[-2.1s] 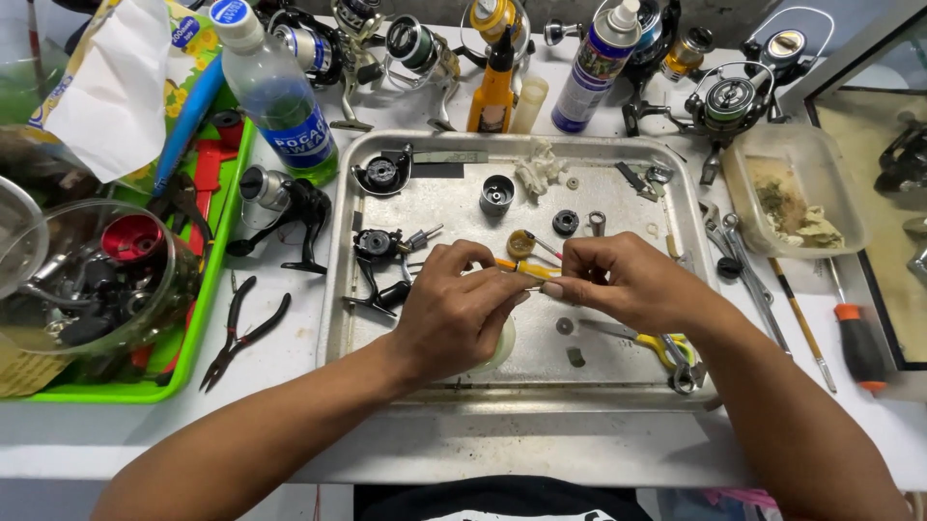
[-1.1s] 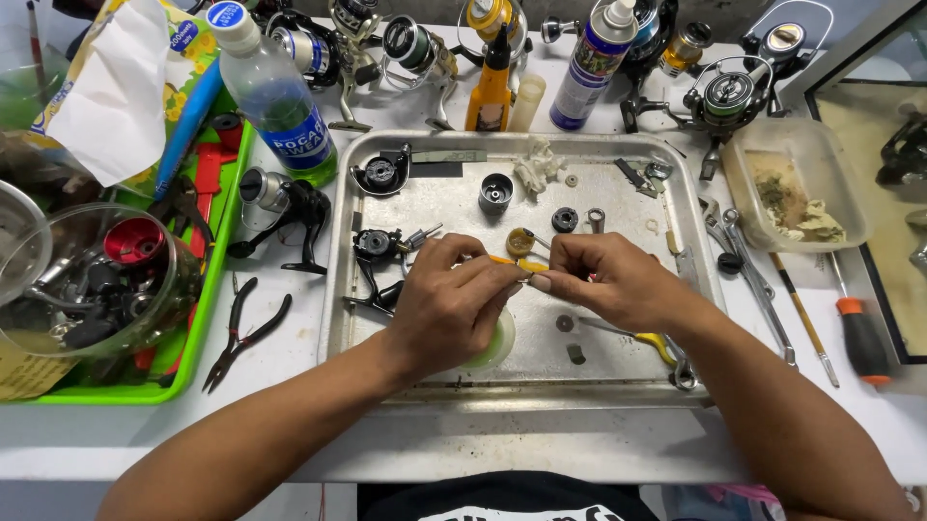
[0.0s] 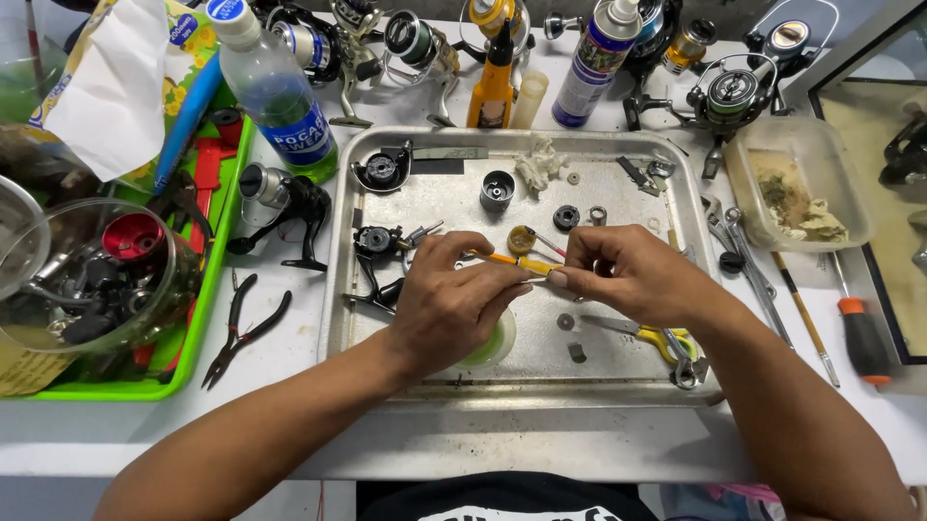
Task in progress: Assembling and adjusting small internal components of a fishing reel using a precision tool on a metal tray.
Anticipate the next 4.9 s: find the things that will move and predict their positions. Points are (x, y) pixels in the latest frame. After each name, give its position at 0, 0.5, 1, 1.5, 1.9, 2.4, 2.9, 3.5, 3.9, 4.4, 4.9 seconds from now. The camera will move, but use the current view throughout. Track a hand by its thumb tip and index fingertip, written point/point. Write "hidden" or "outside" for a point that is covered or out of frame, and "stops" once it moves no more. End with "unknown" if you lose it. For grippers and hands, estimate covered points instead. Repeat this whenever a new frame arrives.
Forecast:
thin metal shaft: (536, 279) (532, 277) (542, 278) (535, 278) (538, 278) (536, 280) (540, 282) (533, 282) (538, 282) (532, 281) (546, 259)
right hand: (552, 281)/(576, 291) (546, 278)/(567, 289) (565, 273)/(577, 291) (552, 277)/(569, 291) (553, 280)/(568, 293) (554, 280)/(569, 296) (559, 284)/(575, 298) (545, 282)/(571, 295) (554, 283)/(576, 295) (547, 279)/(567, 287) (569, 275)/(565, 266)

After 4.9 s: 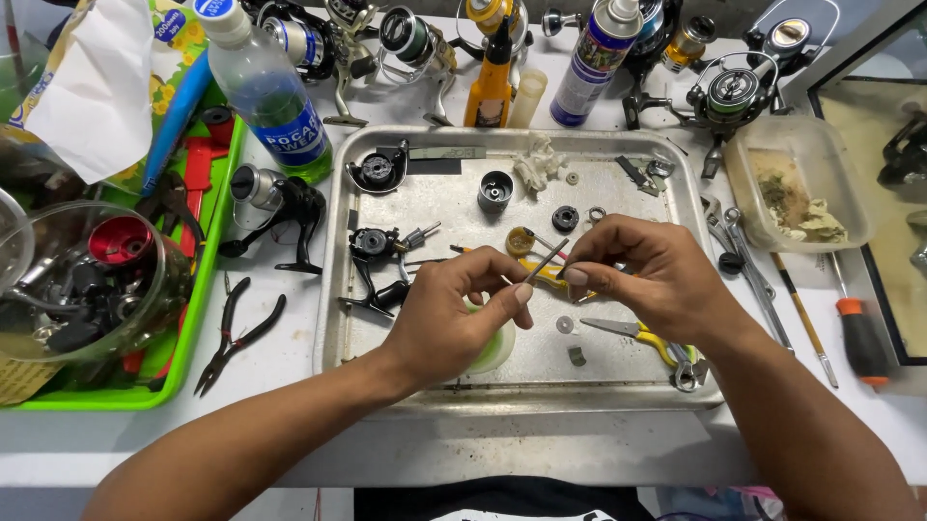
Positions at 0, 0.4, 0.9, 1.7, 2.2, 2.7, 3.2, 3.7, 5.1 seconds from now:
thin metal shaft: (545, 262) (552, 272) (547, 290) (538, 281) (538, 279) (536, 283) (533, 289) stops
small piece of sandpaper: (563, 271) (582, 262) (560, 271) (535, 264) (555, 269) hidden hidden hidden hidden
left hand: (530, 292)/(536, 290) (542, 310)/(542, 308) (538, 313)/(545, 311) (541, 309)/(541, 309) (526, 291)/(535, 289) (521, 288)/(532, 285) (522, 293)/(533, 293) (525, 296)/(534, 294) (530, 300)/(537, 296)
right hand: (568, 278)/(563, 268) (583, 255)/(583, 244) (562, 276)/(560, 272) (549, 264)/(535, 279) (557, 275)/(556, 271) (558, 287)/(561, 296) (551, 300)/(563, 310) (553, 293)/(567, 303) (549, 296)/(565, 314)

